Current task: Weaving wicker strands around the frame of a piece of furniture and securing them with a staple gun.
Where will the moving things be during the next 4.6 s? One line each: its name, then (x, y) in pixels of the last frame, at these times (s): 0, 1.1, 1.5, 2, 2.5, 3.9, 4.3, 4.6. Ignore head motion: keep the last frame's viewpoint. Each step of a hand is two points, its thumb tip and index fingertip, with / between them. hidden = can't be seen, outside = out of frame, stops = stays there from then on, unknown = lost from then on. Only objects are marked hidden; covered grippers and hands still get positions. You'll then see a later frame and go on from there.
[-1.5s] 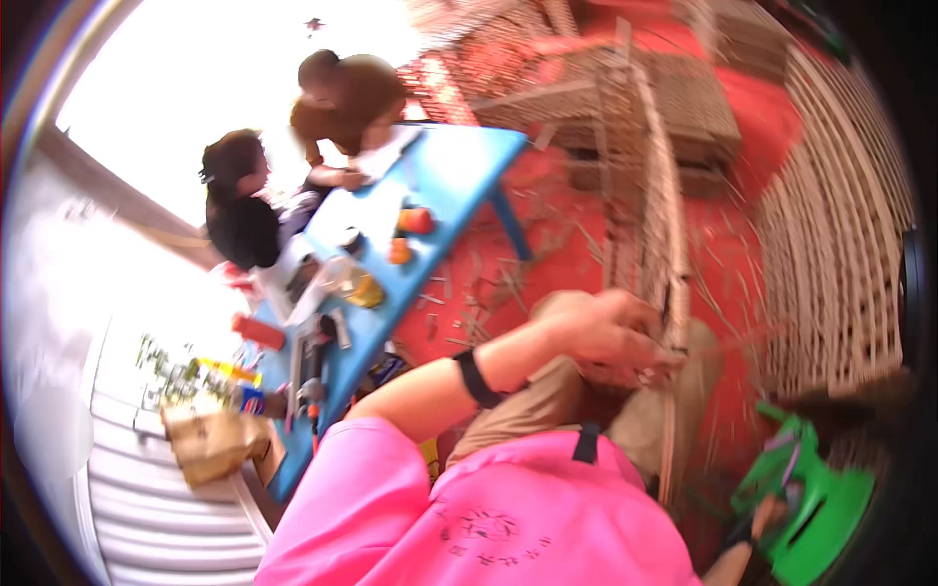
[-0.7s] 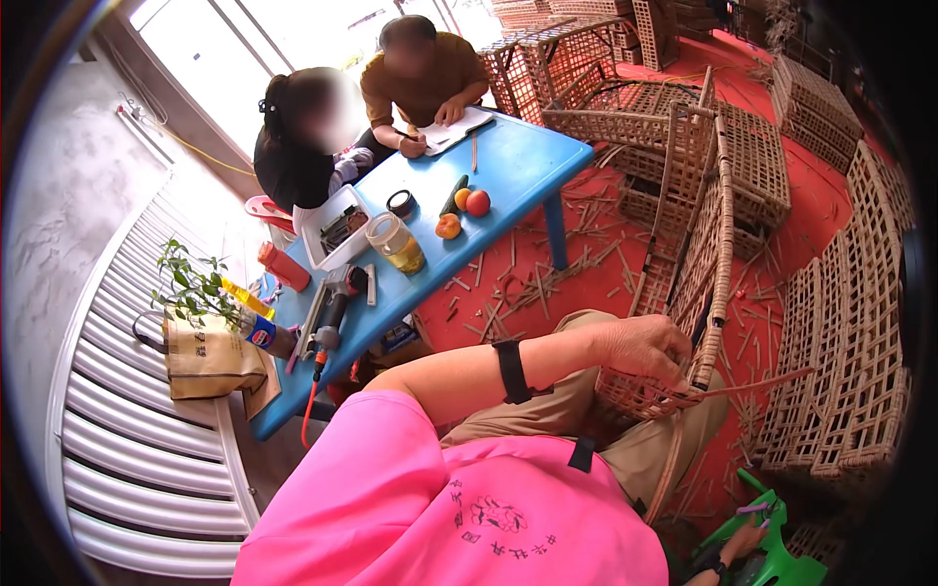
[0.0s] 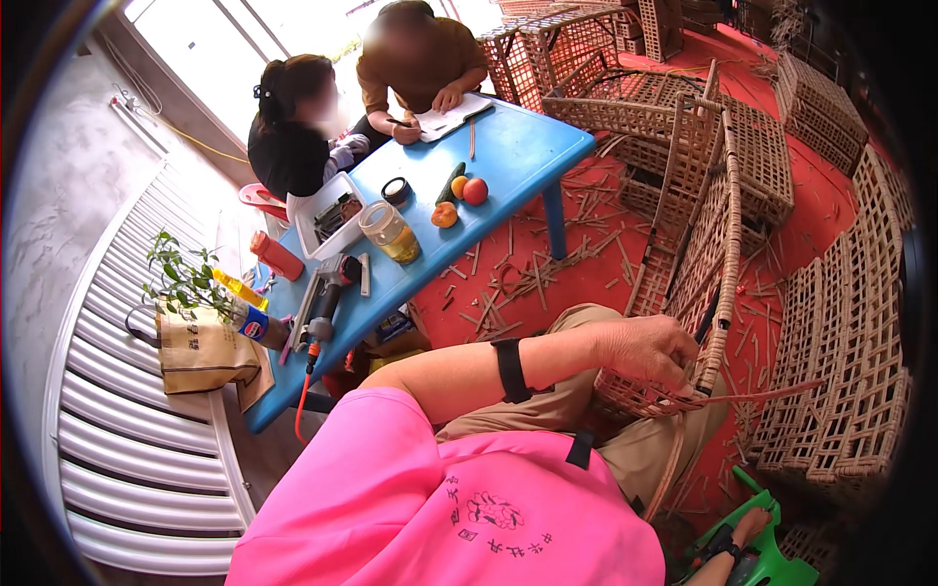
purple-handled snips: hidden (732, 503) (699, 467) (747, 451) (717, 405) (794, 426) (749, 523) (772, 535)
woven wicker furniture frame: (686, 271) (659, 284) (659, 284) (659, 284) (683, 329) (692, 331) (685, 254) (673, 231)
short wicker strand: (762, 394) (740, 391) (740, 391) (740, 391) (740, 391) (740, 391) (747, 364) (735, 332)
left hand: (683, 393)/(674, 381) (668, 557)/(733, 487) (654, 450)/(678, 378) (678, 341)/(677, 334) (677, 360)/(678, 353) (673, 362)/(691, 324) (702, 403)/(703, 391) (705, 393)/(706, 382)
right hand: (763, 509)/(765, 517) (710, 534)/(768, 494) (637, 535)/(663, 418) (729, 464)/(755, 426) (717, 428)/(736, 399) (760, 435)/(776, 419) (751, 513)/(752, 513) (757, 569)/(753, 562)

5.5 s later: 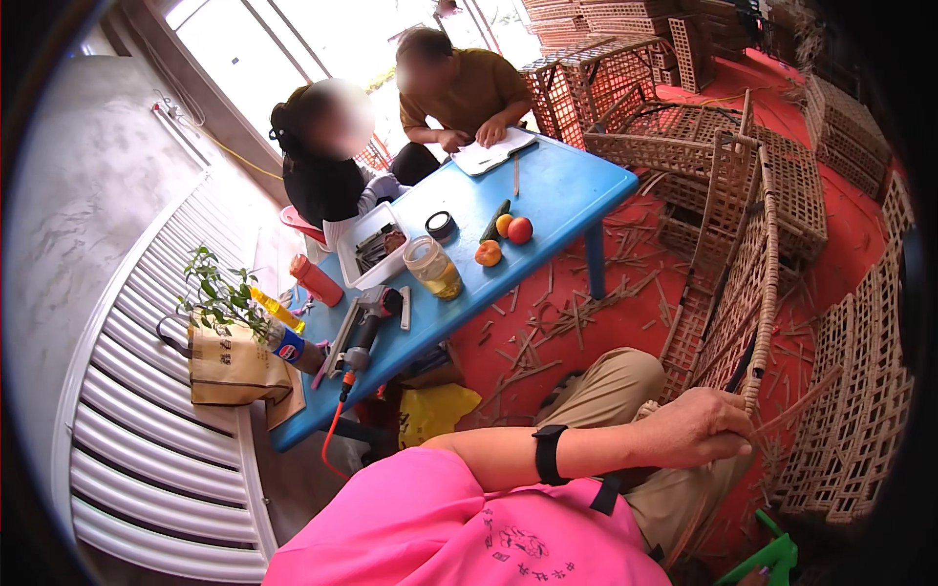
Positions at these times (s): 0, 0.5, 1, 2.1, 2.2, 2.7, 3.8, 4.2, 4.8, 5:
woven wicker furniture frame: (725, 293) (724, 287) (726, 289) (708, 287) (705, 285) (692, 285) (695, 278) stops
short wicker strand: (796, 403) (797, 405) (794, 401) (777, 387) (775, 384) (781, 379) stops
right hand: outside (767, 581)/outside (758, 579)/(763, 585) (780, 455)/(781, 430) (774, 451)/(775, 427) (763, 423)/(759, 410) (761, 428)/(752, 419) stops

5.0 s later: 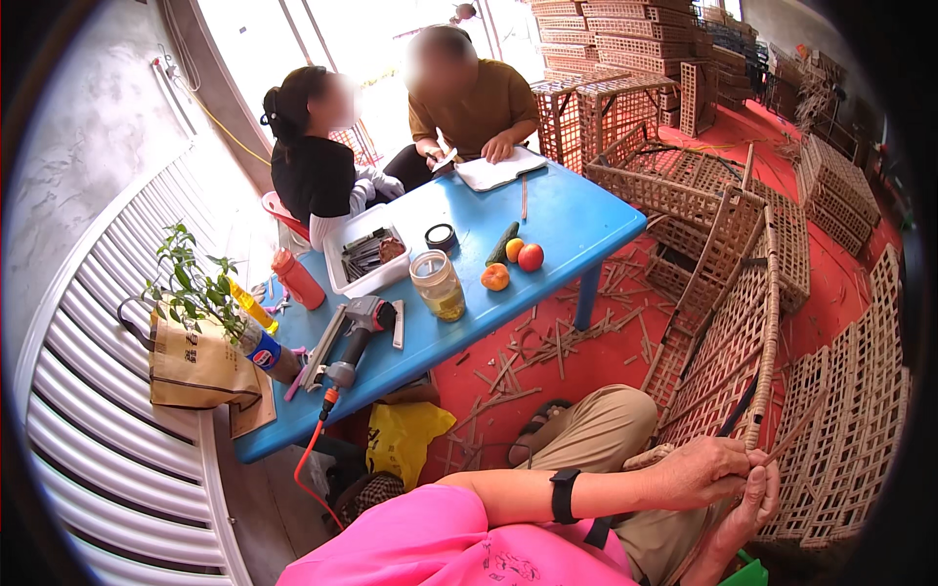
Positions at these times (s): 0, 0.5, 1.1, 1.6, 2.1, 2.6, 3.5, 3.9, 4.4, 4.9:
woven wicker furniture frame: (718, 330) (719, 330) (719, 330) (716, 327) (734, 351) (728, 423) (717, 415) stops
short wicker strand: (797, 428) (796, 426) (793, 427) (794, 419) (780, 436) (763, 454) (755, 441) (767, 446) (764, 448) (738, 447)
left hand: (743, 489)/(748, 475) (743, 487)/(752, 471) (743, 489)/(751, 472) (738, 485)/(750, 466) (730, 491)/(758, 453) (686, 494)/(710, 450) (692, 477)/(700, 456) (692, 492)/(693, 460) (688, 500)/(691, 460) (692, 500)/(691, 464)
right hand: (763, 467)/(750, 459) (764, 466)/(751, 460) (764, 469)/(753, 460) (762, 465)/(752, 455) (764, 465)/(766, 445) (777, 452)/(764, 435) (749, 477)/(729, 472) (774, 456)/(755, 449) (777, 449)/(758, 444) (775, 375)/(761, 381)

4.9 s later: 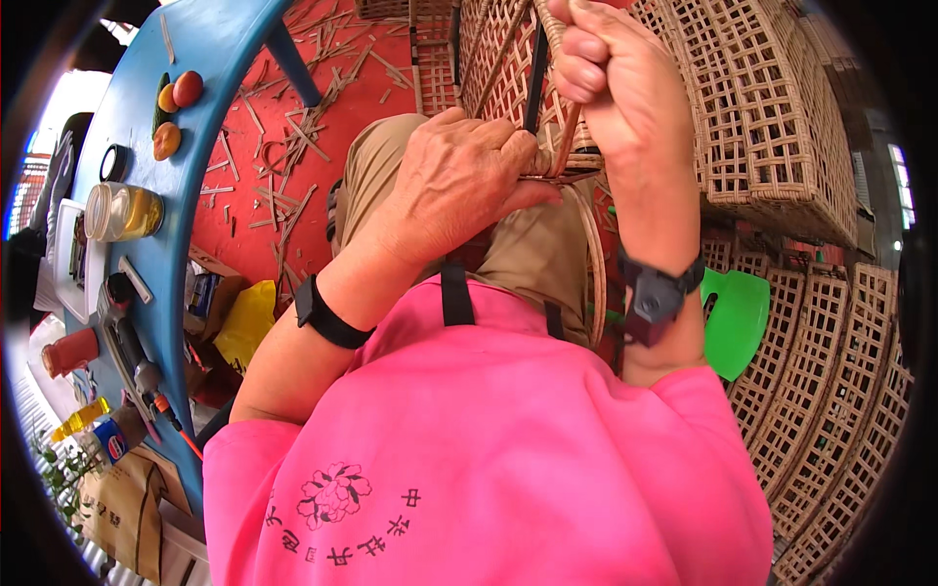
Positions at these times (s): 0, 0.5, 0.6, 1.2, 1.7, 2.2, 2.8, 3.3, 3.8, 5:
woven wicker furniture frame: (516, 81) (525, 80) (531, 83) (541, 98) (511, 138) (511, 137) (508, 159) (523, 147) (526, 147) (544, 109)
short wicker strand: (573, 110) (535, 73) (537, 79) (583, 158) (526, 187) (550, 234) (572, 263) (609, 250) (570, 258) (545, 198)
left hand: (549, 200)/(516, 158) (540, 186)/(564, 134) (542, 180)/(568, 138) (551, 172)/(555, 141) (568, 159)/(563, 144) (564, 159)/(564, 146) (564, 155)/(558, 141) (573, 168)/(564, 151) (563, 156)/(560, 141) (570, 162)/(557, 144)
right hand: (578, 3)/(558, 15) (521, 43)/(520, 35) (521, 54)/(519, 45) (594, 171)/(583, 158) (534, 194)/(528, 177) (554, 178)/(552, 173) (570, 256)/(568, 254) (632, 269)/(606, 227) (590, 233)/(581, 220) (555, 212)/(542, 201)

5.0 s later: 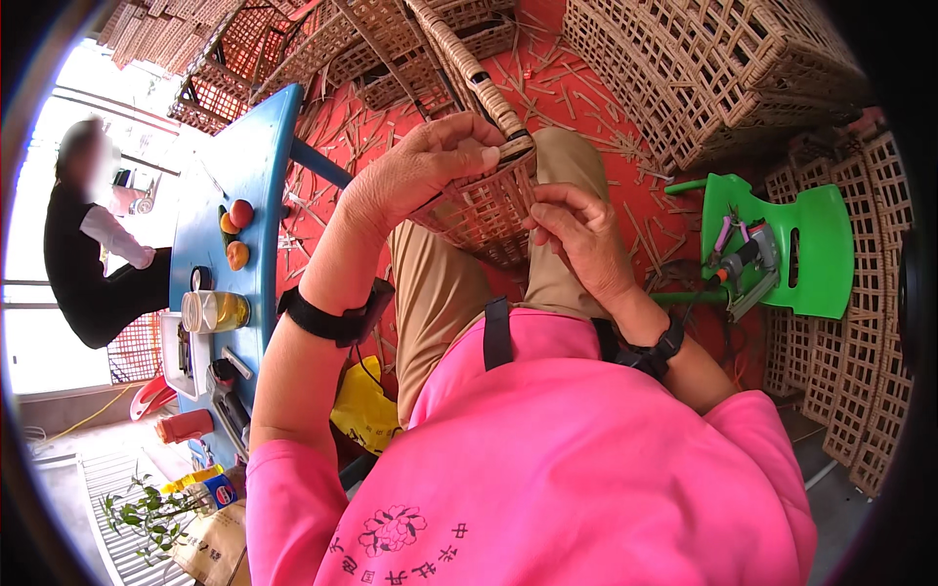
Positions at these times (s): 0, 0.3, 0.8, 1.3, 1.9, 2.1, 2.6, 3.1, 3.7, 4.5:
woven wicker furniture frame: (462, 125) (462, 125) (460, 122) (459, 126) (455, 127) (455, 128) (450, 128) (443, 122) (449, 122) (441, 81)
left hand: (499, 155)/(502, 145) (499, 155)/(500, 146) (496, 153)/(499, 144) (492, 153)/(499, 138) (490, 153)/(491, 128) (487, 159)/(494, 134) (493, 157)/(497, 142) (500, 155)/(507, 147) (498, 155)/(507, 129) (465, 206)/(501, 164)
right hand: (537, 206)/(527, 202) (534, 207)/(525, 200) (524, 197)/(516, 189) (520, 195)/(515, 187) (519, 195)/(513, 187) (516, 192)/(512, 187) (520, 188)/(518, 180) (525, 185)/(523, 175) (520, 182)/(521, 174) (523, 181)/(521, 182)

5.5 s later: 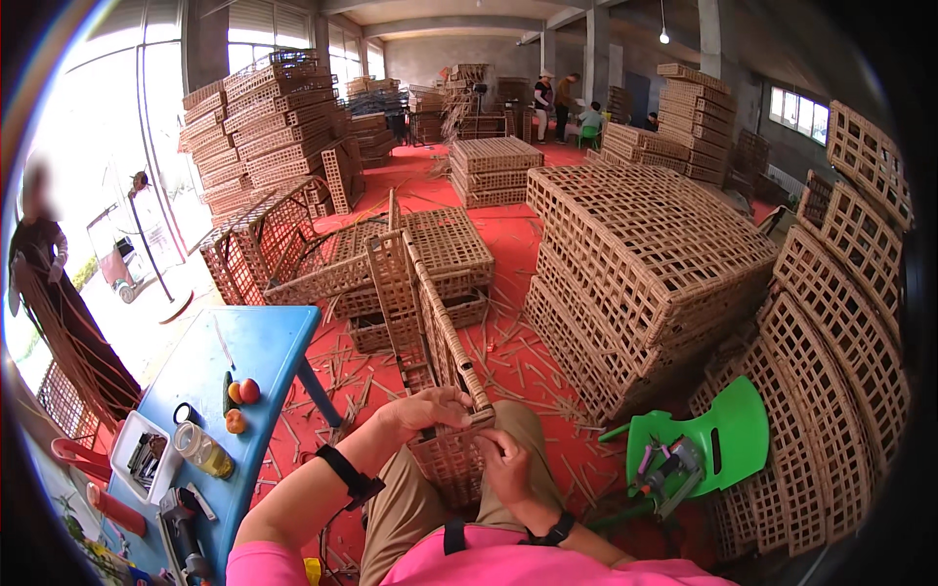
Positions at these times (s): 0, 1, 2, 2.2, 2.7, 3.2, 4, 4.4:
woven wicker furniture frame: (432, 359) (448, 384) (446, 393) (445, 390) (445, 392) (441, 388) (448, 389) (457, 379)
short wicker strand: hidden (479, 434) (477, 442) (476, 448) (477, 428) (474, 417) (461, 367) (467, 370)
left hand: (466, 421)/(470, 405) (469, 412)/(475, 400) (469, 415)/(475, 404) (469, 415)/(475, 404) (470, 412)/(476, 403) (471, 411)/(477, 404) (456, 388)/(454, 385) (483, 431)/(478, 411)
right hand: (478, 439)/(480, 436) (482, 431)/(480, 434) (481, 434)/(477, 436) (482, 432)/(479, 433) (467, 439)/(486, 410) (482, 417)/(485, 412) (450, 349)/(450, 345) (460, 341)/(462, 319)

